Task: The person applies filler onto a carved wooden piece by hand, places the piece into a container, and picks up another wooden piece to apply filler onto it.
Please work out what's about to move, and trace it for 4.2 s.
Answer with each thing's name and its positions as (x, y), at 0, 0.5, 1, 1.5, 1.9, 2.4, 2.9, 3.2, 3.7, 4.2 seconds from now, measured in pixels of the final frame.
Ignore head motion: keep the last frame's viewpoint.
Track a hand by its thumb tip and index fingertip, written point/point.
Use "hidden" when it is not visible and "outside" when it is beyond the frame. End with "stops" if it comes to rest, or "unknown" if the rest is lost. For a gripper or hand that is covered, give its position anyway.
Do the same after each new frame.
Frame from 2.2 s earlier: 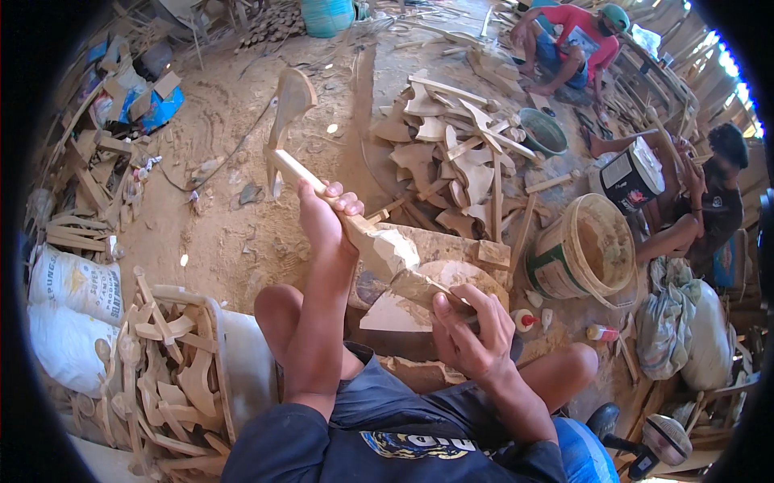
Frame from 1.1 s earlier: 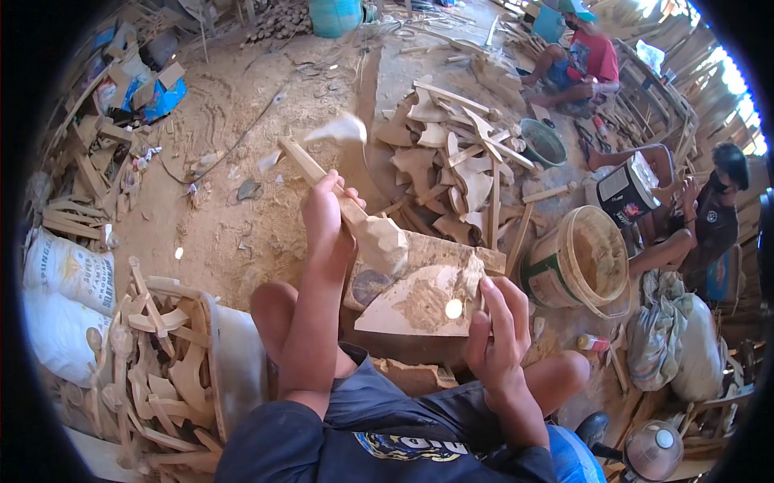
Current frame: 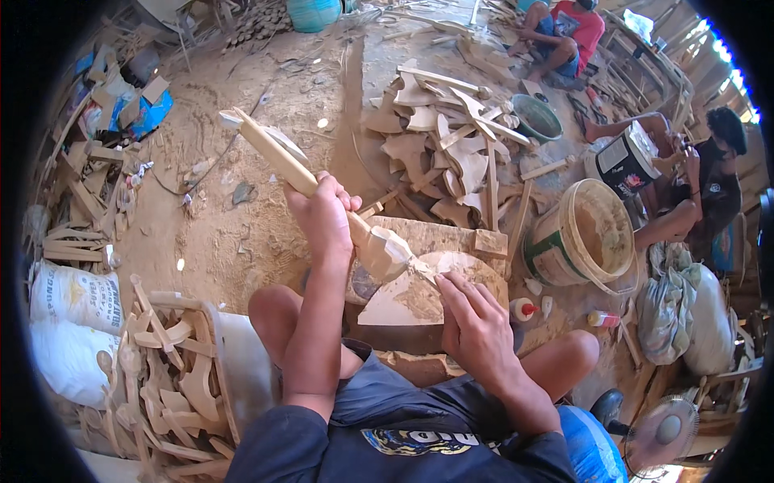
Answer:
carved wooden axe with knob handle: (307, 186) (301, 183) (298, 183) (301, 183) (297, 184) (297, 180) (308, 184) (316, 178) (332, 174) (323, 178)
small filler spatula: (435, 280) (440, 280) (426, 296) (432, 283) (444, 280) (430, 300) (528, 234) (502, 250) (432, 297) (444, 296)
left hand: (326, 172)/(317, 174) (323, 177)/(305, 168) (322, 179)/(306, 171) (323, 174)/(310, 170) (314, 171)/(304, 173) (321, 176)/(307, 172) (320, 184)/(306, 190) (327, 184)/(316, 185) (350, 190)/(342, 167) (345, 188)/(333, 162)
right hand: (450, 306)/(445, 277) (459, 306)/(450, 281) (451, 315)/(439, 294) (447, 313)/(443, 283) (462, 309)/(455, 282) (455, 320)/(445, 295) (536, 263)/(538, 238) (516, 271)/(513, 248) (460, 325)/(442, 292) (468, 323)/(452, 293)

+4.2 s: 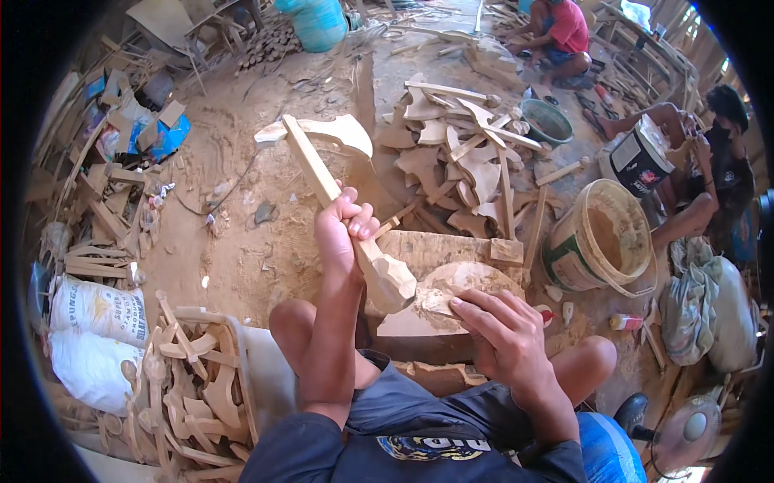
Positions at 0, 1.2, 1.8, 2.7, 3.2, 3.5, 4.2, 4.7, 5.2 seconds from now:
carved wooden axe with knob handle: (333, 198) (337, 192) (324, 192) (328, 191) (326, 192) (332, 194) (326, 184) (328, 183) (323, 177)
small filler spatula: (450, 305) (437, 301) (435, 304) (436, 303) (442, 300) (429, 304) stops
left hand: (354, 207)/(341, 182) (368, 207)/(348, 182) (357, 207)/(336, 183) (361, 207)/(339, 184) (357, 207)/(330, 180) (363, 206)/(330, 177) (355, 202)/(317, 175) stops
right hand: (476, 331)/(456, 302) (459, 335)/(430, 298) (453, 335)/(428, 303) (459, 332)/(435, 303) (461, 332)/(437, 300) (445, 333)/(424, 303) (432, 332)/(420, 300) (432, 327)/(422, 298) (432, 325)/(422, 298)

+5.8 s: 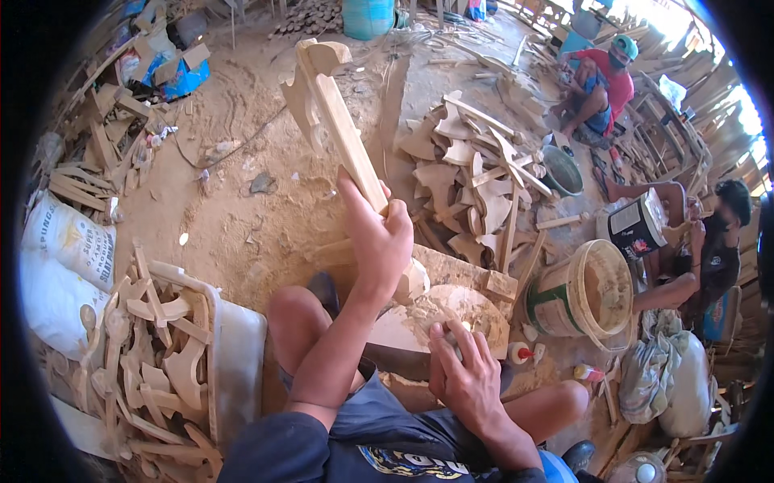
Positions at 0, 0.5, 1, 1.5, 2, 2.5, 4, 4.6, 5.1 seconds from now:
carved wooden axe with knob handle: (359, 169) (368, 165) (360, 174) (371, 170) (366, 182) (376, 178) (371, 164) (368, 162) (358, 179)
small filler spatula: (443, 327) (441, 319) (448, 325) (444, 323) (457, 320) (450, 319) (440, 321) (437, 322) (470, 323)
left hand: (389, 202)/(356, 163) (400, 209)/(371, 169) (391, 204)/(355, 169) (397, 204)/(372, 169) (399, 205)/(370, 173) (407, 210)/(387, 186) (399, 205)/(373, 166) (399, 204)/(358, 163) (383, 195)/(358, 167)
right hand: (441, 355)/(439, 326) (438, 348)/(437, 319) (446, 348)/(442, 324) (442, 346)/(440, 322) (455, 340)/(454, 322) (456, 335)/(458, 313) (455, 324)/(441, 327) (449, 326)/(436, 328) (478, 325)/(463, 324)

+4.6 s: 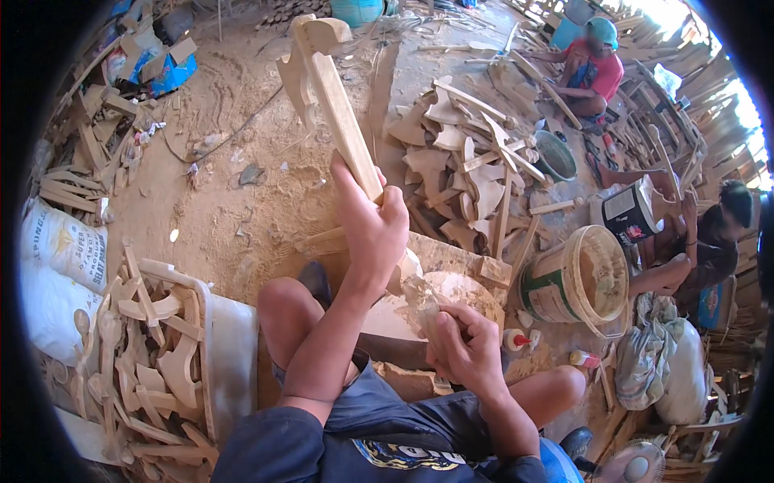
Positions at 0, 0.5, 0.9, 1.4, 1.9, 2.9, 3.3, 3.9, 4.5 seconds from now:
carved wooden axe with knob handle: (352, 147) (342, 165) (373, 187) (371, 176) (357, 168) (361, 166) (351, 177) (348, 181) (341, 177)
small filler spatula: (428, 312) (463, 312) (475, 318) (463, 311) (456, 316) (453, 310) (456, 323) (451, 323) (445, 310)
left hand: (386, 190)/(342, 149) (369, 181)/(342, 154) (388, 179)/(386, 179) (401, 183)/(385, 167) (392, 188)/(368, 156) (394, 191)/(359, 140) (378, 179)/(368, 165) (376, 175)/(366, 169) (373, 178)/(349, 160)
right hand: (442, 315)/(428, 318) (472, 315)/(455, 313) (483, 312)/(482, 295) (461, 330)/(464, 310) (466, 344)/(459, 310) (465, 339)/(457, 310) (469, 343)/(461, 321) (467, 350)/(457, 321) (448, 347)/(451, 312)

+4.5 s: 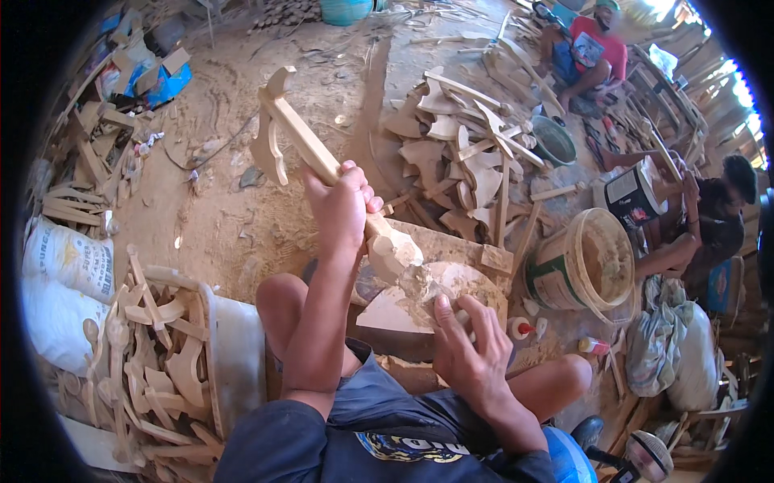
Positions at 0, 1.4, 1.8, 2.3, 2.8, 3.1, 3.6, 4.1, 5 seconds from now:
carved wooden axe with knob handle: (329, 171) (373, 130) (339, 162) (325, 172) (313, 171) (316, 175) (323, 161) (331, 158) (300, 168)
small filler spatula: (438, 298) (544, 258) (569, 249) (552, 248) (509, 266) (452, 300) (439, 300) (444, 293) (437, 313)
left hand: (360, 170)/(336, 155) (391, 163)/(388, 153) (342, 157)/(349, 181) (318, 163)/(320, 189) (324, 164)/(326, 188) (335, 176)/(334, 198) (370, 189)/(358, 207) (375, 183)/(363, 203) (319, 173)/(316, 191)
right hand: (444, 335)/(442, 299) (543, 285)/(555, 260) (565, 279)/(578, 256) (553, 277)/(563, 254) (516, 291)/(521, 265) (470, 322)/(455, 300) (459, 331)/(446, 298) (463, 326)/(450, 295) (450, 342)/(440, 309)

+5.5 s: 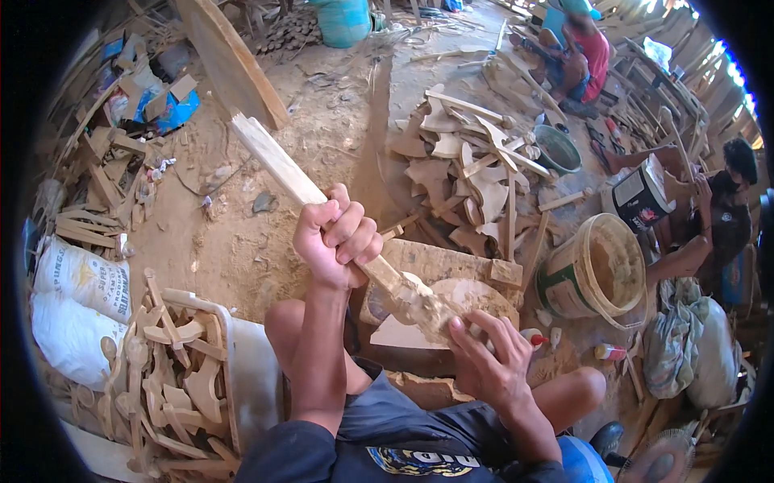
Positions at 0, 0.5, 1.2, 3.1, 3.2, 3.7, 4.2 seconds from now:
carved wooden axe with knob handle: (312, 199) (301, 197) (315, 173) (484, 146) stops
small filler spatula: (450, 324) (591, 264) (616, 263) (657, 280) (662, 286) (649, 256) (657, 276)
left hand: (329, 200)/(327, 218) (311, 189)/(307, 213) (362, 193)/(350, 199) (485, 155)/(471, 147) (387, 202)/(377, 200) (143, 420)/(146, 426) (214, 431)/(217, 443)
right hand: (459, 353)/(448, 323) (582, 294)/(594, 273) (608, 289)/(622, 273) (645, 299)/(658, 287) (648, 304)/(659, 293) (641, 280)/(649, 266) (647, 306)/(657, 285)

